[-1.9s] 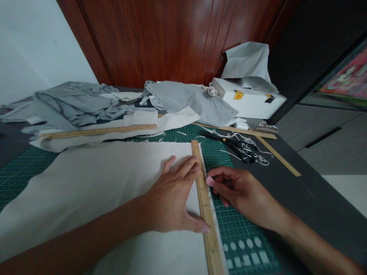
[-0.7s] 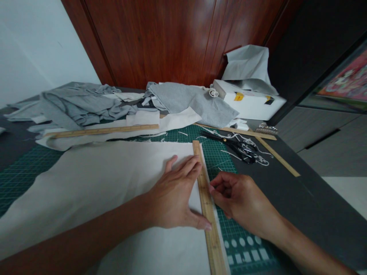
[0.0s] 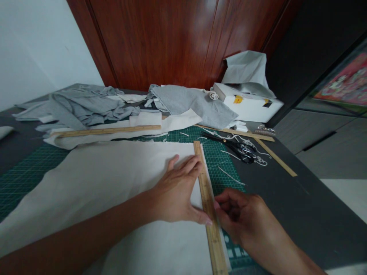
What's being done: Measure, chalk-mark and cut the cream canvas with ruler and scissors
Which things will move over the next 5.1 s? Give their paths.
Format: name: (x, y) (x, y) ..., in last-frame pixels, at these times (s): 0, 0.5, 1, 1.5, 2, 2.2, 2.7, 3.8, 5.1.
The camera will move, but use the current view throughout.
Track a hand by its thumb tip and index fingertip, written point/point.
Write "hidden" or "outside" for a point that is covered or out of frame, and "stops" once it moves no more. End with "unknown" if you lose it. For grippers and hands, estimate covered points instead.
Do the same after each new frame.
short wooden ruler: (208, 205) (209, 209) (210, 212) (210, 213) (210, 213) (209, 212) (209, 206) (207, 202) (207, 201)
pink tailor's chalk: (215, 203) (220, 224) (225, 244) (231, 251) (237, 260) (233, 211) (219, 185) (212, 188) (207, 154)
right hand: (211, 207)/(214, 215) (215, 230)/(219, 238) (218, 252)/(223, 260) unknown

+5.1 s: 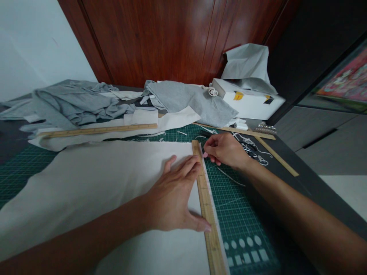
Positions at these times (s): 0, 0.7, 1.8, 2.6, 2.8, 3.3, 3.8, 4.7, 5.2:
short wooden ruler: (206, 205) (205, 205) (205, 204) (206, 205) (206, 207) (208, 212) (209, 220) (207, 218) (206, 211)
pink tailor's chalk: (205, 154) (208, 178) (200, 144) (205, 138) (203, 142) (210, 160) (233, 241) (217, 152) (218, 154)
right hand: (201, 152)/(204, 154) (210, 176)/(208, 176) (192, 139)/(197, 143) (202, 132)/(204, 134) (199, 137)/(202, 139) (208, 158)/(209, 157) (229, 245)/(229, 245) (216, 146)/(219, 154) (218, 149)/(219, 155)

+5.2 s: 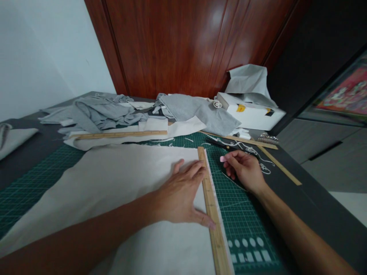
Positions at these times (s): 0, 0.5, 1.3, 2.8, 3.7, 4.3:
short wooden ruler: (212, 209) (209, 213) (209, 214) (189, 155) (173, 151) (173, 151)
pink tailor's chalk: (222, 159) (223, 160) (222, 160) (238, 153) (221, 149) (202, 170)
left hand: (218, 228)/(210, 174) (188, 183)/(208, 177) (189, 177)/(208, 179) (164, 153)/(164, 153) (166, 150)/(171, 149) (180, 171)/(181, 160)
right hand: (223, 154)/(223, 160) (223, 155)/(223, 161) (223, 155)/(223, 161) (239, 148)/(239, 153) (222, 147)/(223, 149) (206, 167)/(199, 164)

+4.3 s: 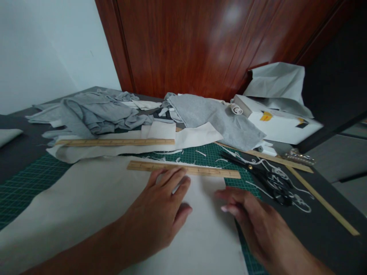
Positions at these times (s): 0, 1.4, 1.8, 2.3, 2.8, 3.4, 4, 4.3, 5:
pink tailor's chalk: (225, 209) (246, 179) (246, 180) (244, 181) stops
left hand: (191, 203)/(193, 184) (189, 205)/(190, 183) (190, 207)/(192, 184) (189, 207)/(192, 184) (190, 208)/(193, 183) (187, 205)/(191, 177) stops
right hand: (231, 204)/(220, 197) (247, 175)/(244, 174) (242, 176)/(243, 177) (240, 177)/(242, 180) (240, 176)/(242, 180) (240, 177)/(241, 179) (239, 175)/(239, 177) stops

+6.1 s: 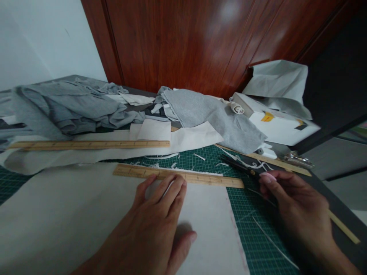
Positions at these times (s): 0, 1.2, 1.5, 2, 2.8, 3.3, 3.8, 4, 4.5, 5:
pink tailor's chalk: (267, 177) (247, 186) (247, 186) (246, 186) (247, 187) (201, 162) (149, 164) (147, 165) stops
left hand: (193, 228)/(190, 188) (189, 223)/(190, 187) (189, 223)/(191, 186) (193, 229)/(191, 189) (194, 229)/(191, 190) (194, 237)/(190, 195) (196, 239)/(190, 194) (194, 240)/(190, 194) (195, 240)/(191, 196) (194, 237)/(190, 198)
right hand: (261, 174)/(262, 175) (245, 186)/(240, 183) (245, 187)/(240, 182) (245, 188)/(239, 183) (245, 187)/(239, 183) (198, 163)/(198, 168) (149, 163)/(147, 167) (149, 164)/(146, 170) (150, 166)/(147, 171) (152, 167)/(147, 172)

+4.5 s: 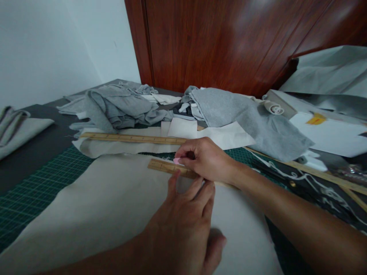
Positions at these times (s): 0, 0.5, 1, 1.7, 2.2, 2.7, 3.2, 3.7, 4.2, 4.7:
pink tailor's chalk: (177, 160) (178, 162) (185, 164) (194, 166) (201, 167) (211, 169) (224, 172) (242, 176) (254, 179) (255, 179)
left hand: (225, 240)/(219, 196) (224, 237)/(218, 198) (222, 237)/(218, 194) (222, 235)/(218, 191) (221, 234)/(219, 194) (221, 232)/(219, 193) stops
right hand: (180, 160)/(177, 165) (182, 161)/(178, 166) (189, 163)/(184, 168) (201, 165)/(194, 169) (206, 168)/(200, 171) (216, 169)/(208, 173) (229, 171)/(221, 176) (246, 177)/(240, 181) (258, 179)/(251, 182) (259, 179)/(252, 183)

